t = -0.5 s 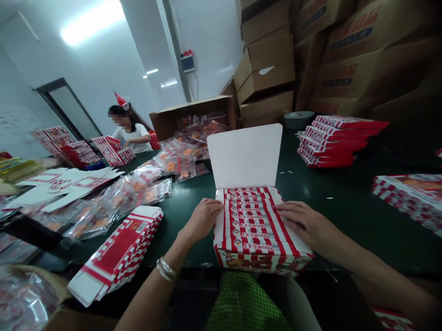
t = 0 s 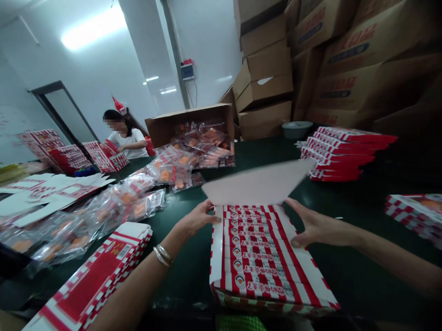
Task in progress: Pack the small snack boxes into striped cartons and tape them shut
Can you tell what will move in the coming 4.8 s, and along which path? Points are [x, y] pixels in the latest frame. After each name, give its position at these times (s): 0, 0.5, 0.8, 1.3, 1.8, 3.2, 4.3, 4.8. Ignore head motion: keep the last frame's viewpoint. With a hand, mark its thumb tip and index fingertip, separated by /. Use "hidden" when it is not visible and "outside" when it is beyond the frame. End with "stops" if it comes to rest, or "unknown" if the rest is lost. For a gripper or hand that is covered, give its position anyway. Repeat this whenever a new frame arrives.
filled red-and-white striped carton: [261, 257] [262, 266] [259, 266] [258, 273] [263, 266] [263, 278] [260, 286] [261, 273]
left hand: [221, 222]/[225, 208] [210, 235]/[225, 232] [240, 290]/[249, 260] [248, 303]/[256, 279] [247, 287]/[251, 271] [246, 283]/[253, 273] [224, 250]/[225, 243] [226, 244]/[225, 240]
right hand: [289, 239]/[279, 195] [302, 268]/[278, 246] [295, 309]/[267, 278] [289, 312]/[275, 285] [292, 299]/[283, 294] [337, 313]/[335, 315] [280, 272]/[268, 249] [284, 260]/[271, 243]

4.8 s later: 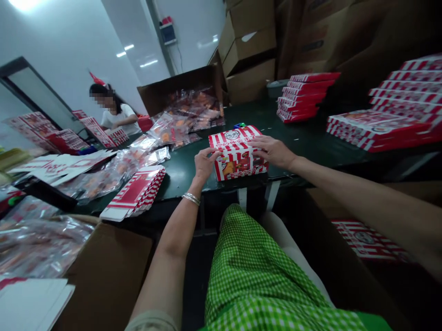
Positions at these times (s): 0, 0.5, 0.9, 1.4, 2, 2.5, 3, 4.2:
filled red-and-white striped carton: [238, 153] [238, 152] [238, 152] [237, 147] [239, 146] stops
left hand: [219, 152]/[218, 151] [215, 154]/[218, 150] [214, 154]/[216, 151] [225, 157]/[230, 152] [233, 158]/[239, 152] [234, 152]/[238, 149] stops
right hand: [253, 151]/[246, 145] [254, 151]/[247, 145] [253, 152]/[247, 144] [254, 150]/[248, 147] [260, 149]/[250, 146] [252, 131]/[257, 122] [257, 126]/[259, 129] [274, 125]/[272, 129]

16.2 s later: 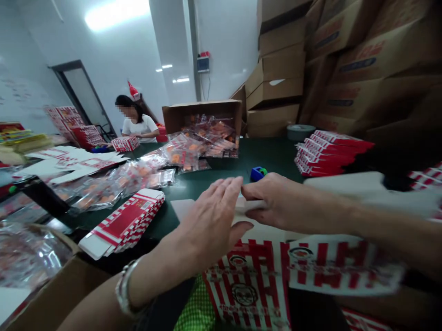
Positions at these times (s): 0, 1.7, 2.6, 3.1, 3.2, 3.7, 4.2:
empty striped carton with white flaps: [259, 262] [238, 234] [239, 211] [229, 201] [228, 201] [237, 195] [242, 197]
right hand: [252, 214]/[260, 216] [217, 172]/[214, 174] [265, 211]/[263, 185] [261, 207]/[254, 180] [258, 211]/[246, 184] [256, 207]/[245, 188] [242, 186]/[232, 184]

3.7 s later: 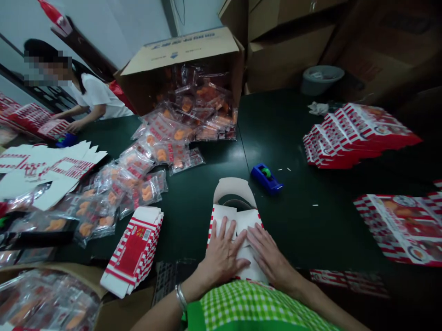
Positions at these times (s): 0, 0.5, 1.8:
empty striped carton with white flaps: [237, 234] [243, 243] [246, 248]
left hand: [250, 261]/[246, 230] [245, 258]/[245, 238] [209, 261]/[209, 248]
right hand: [257, 254]/[246, 232] [243, 230]/[231, 219] [235, 230]/[231, 208]

